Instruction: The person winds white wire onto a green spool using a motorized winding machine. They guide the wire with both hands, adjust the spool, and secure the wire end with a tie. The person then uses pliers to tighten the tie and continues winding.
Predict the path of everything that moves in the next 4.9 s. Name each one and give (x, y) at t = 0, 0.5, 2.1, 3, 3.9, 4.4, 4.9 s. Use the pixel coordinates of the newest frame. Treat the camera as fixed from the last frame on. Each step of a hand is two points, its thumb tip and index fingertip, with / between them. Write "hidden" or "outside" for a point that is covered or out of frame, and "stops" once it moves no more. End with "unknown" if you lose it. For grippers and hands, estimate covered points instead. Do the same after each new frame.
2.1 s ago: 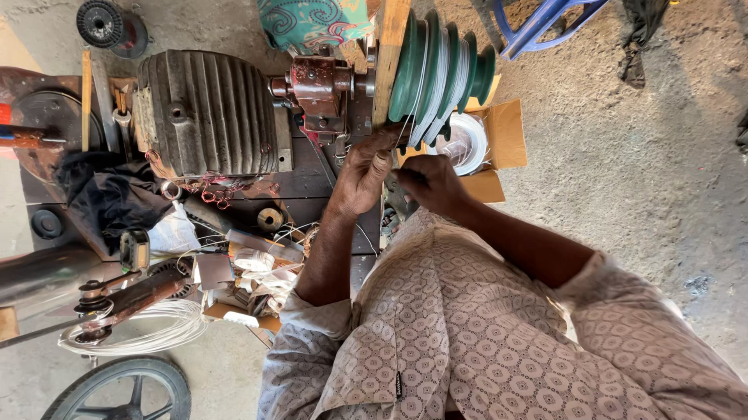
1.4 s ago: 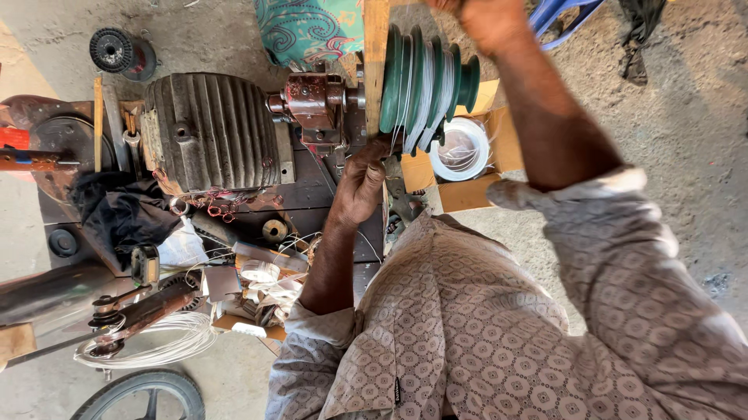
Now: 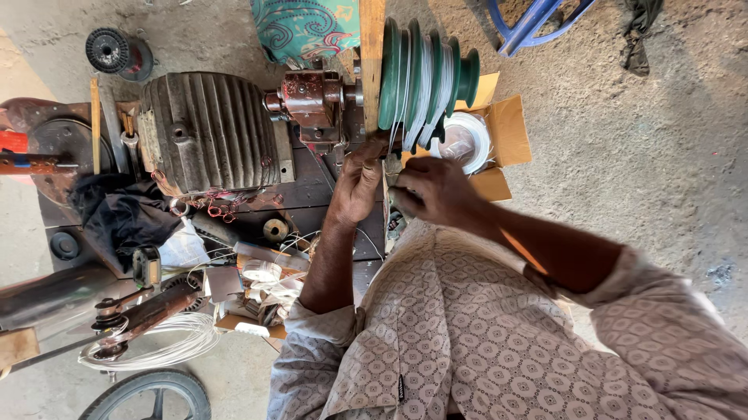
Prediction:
left hand: (370, 163)/(391, 141) (369, 162)/(390, 143) (371, 161)/(390, 149) (371, 159)/(391, 148) (381, 164)/(398, 140) (383, 174)/(396, 142) (385, 174)/(393, 148)
right hand: (389, 188)/(404, 186) (400, 54)/(411, 58) (413, 17)/(423, 22) (406, 23)/(423, 29) (421, 154)/(417, 162) (410, 100)/(424, 92) (388, 17)/(394, 14)

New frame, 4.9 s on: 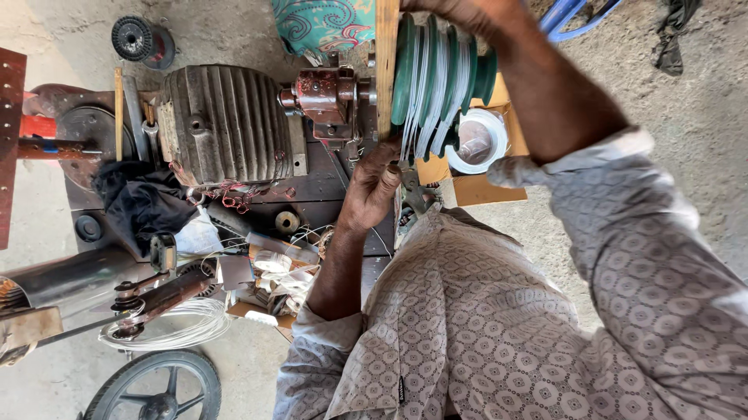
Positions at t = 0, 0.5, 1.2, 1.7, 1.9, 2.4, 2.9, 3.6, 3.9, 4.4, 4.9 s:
left hand: (397, 172)/(406, 146) (395, 169)/(406, 139) (396, 164)/(409, 137) (389, 165)/(405, 135) stops
right hand: (407, 11)/(413, 9) (405, 63)/(411, 63) (409, 181)/(412, 193) (433, 104)/(447, 99) outside (399, 190)/(411, 191) (413, 17)/(421, 17) (423, 142)/(438, 137) (416, 61)/(421, 67) (425, 160)/(445, 179) (412, 50)/(426, 60)

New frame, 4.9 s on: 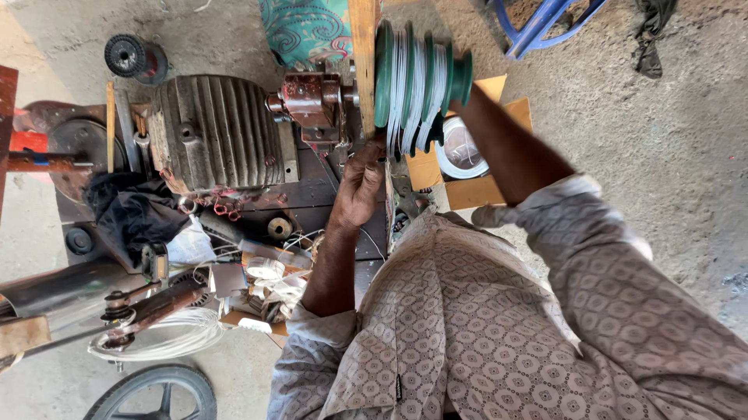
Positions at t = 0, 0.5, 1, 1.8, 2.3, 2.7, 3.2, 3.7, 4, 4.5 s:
right hand: (398, 57)/(412, 66) (395, 196)/(404, 199) (424, 3)/(436, 14) unknown

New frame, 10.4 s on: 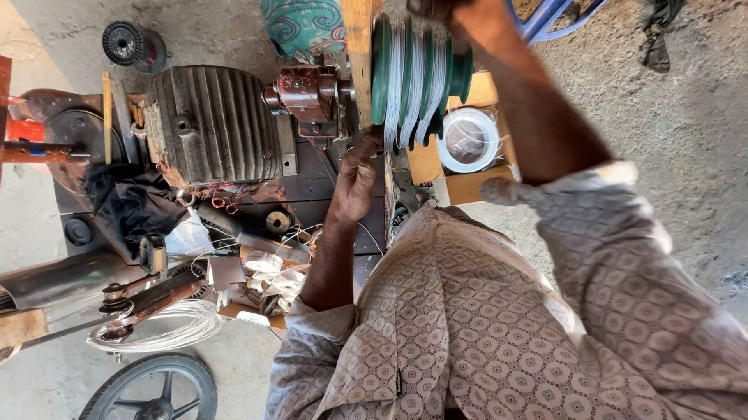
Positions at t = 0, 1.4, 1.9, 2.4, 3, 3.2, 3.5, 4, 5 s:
right hand: (409, 17)/(414, 19) (410, 114)/(432, 116) (396, 161)/(403, 174) (416, 26)/(435, 26) (410, 140)/(426, 138) (415, 32)/(432, 24) (393, 162)/(401, 167) (414, 33)/(428, 25) (394, 66)/(402, 69)

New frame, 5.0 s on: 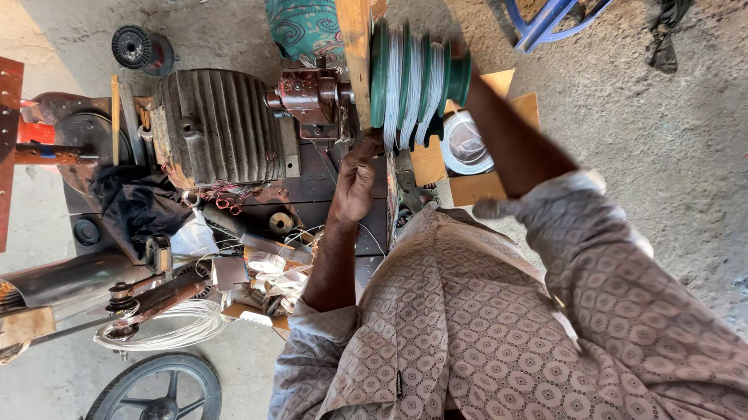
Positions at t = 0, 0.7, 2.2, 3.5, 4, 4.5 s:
right hand: (397, 68)/(405, 71) (421, 4)/(425, 5) (415, 88)/(432, 78) (391, 187)/(397, 184) outside (395, 192)/(408, 195)

